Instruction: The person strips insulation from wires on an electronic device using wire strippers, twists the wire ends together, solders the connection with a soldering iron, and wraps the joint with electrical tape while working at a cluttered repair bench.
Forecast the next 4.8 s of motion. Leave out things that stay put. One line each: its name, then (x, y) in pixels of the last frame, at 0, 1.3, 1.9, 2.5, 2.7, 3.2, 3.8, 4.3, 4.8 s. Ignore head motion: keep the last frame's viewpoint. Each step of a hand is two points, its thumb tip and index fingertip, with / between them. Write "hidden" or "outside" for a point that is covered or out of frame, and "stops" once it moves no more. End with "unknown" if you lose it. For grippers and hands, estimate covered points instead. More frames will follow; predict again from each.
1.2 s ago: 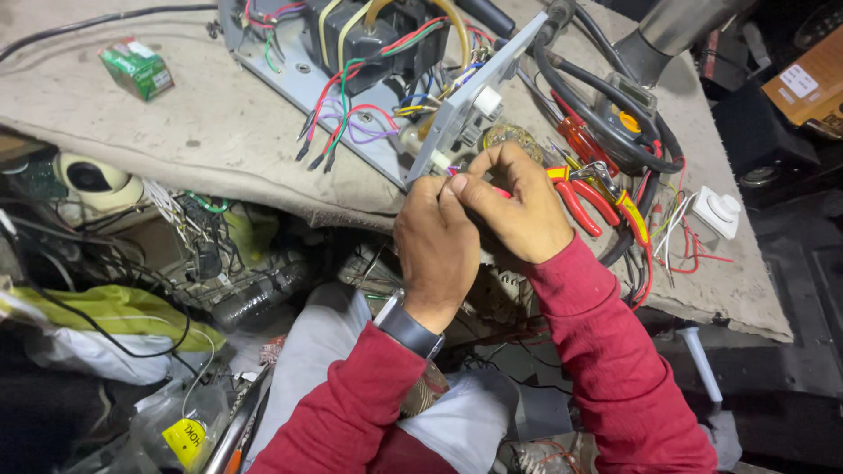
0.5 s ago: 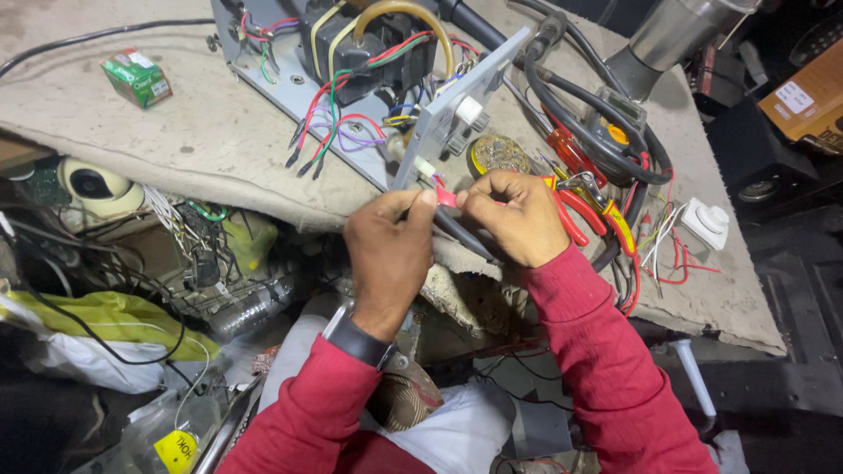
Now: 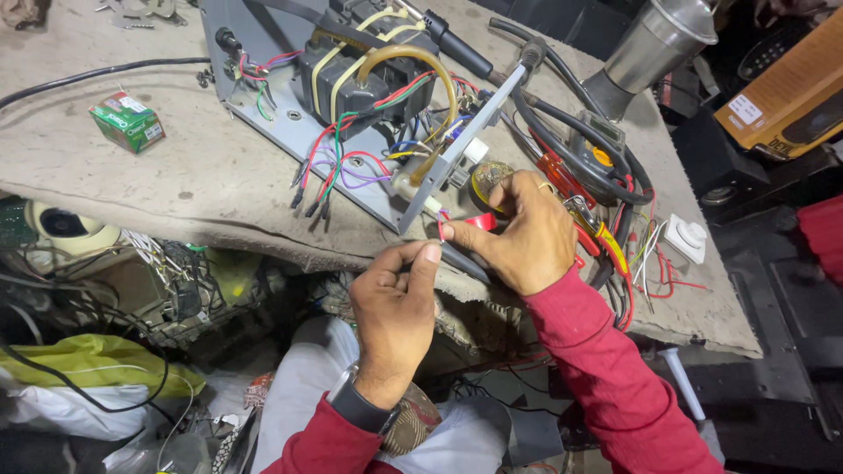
red electrical tape roll: (477, 222) (459, 230) (459, 234) (433, 251) (428, 256) (416, 266) (414, 269) (416, 265) (412, 257)
thin spliced connector wires: (443, 221) (462, 217) (467, 218) (452, 228) (444, 228) (441, 225) stops
left hand: (434, 250)/(439, 250) (459, 265)/(436, 217) (459, 260)/(437, 204) (434, 270)/(421, 227) (427, 277)/(417, 230) (412, 291)/(396, 253) (412, 296)/(395, 262) (411, 292)/(395, 257) (406, 278)/(402, 251)
right hand: (445, 233)/(498, 209) (483, 240)/(503, 198) (484, 237)/(497, 196) (465, 252)/(470, 217) (457, 251)/(462, 220) (435, 244)/(453, 238) (449, 252)/(438, 235) (463, 242)/(470, 240) (445, 252)/(451, 236)

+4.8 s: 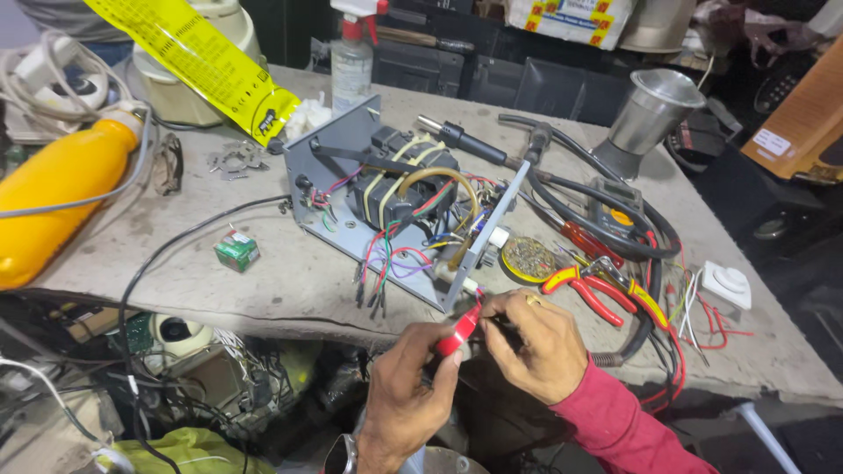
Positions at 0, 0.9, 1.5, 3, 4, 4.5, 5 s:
red electrical tape roll: (457, 334) (457, 328) hidden hidden (503, 297) (511, 293) (511, 300)
left hand: (455, 354)/(448, 330) (456, 347)/(445, 315) (545, 295)/(551, 284) (530, 317)/(526, 287) (479, 296)/(488, 315) (480, 298)/(487, 312) (481, 304)/(492, 312)
right hand: (486, 326)/(489, 311) (488, 312)/(501, 300) (505, 335)/(502, 324) (490, 338)/(500, 321) (487, 327)/(495, 324) (504, 297)/(520, 276) (489, 312)/(498, 297)

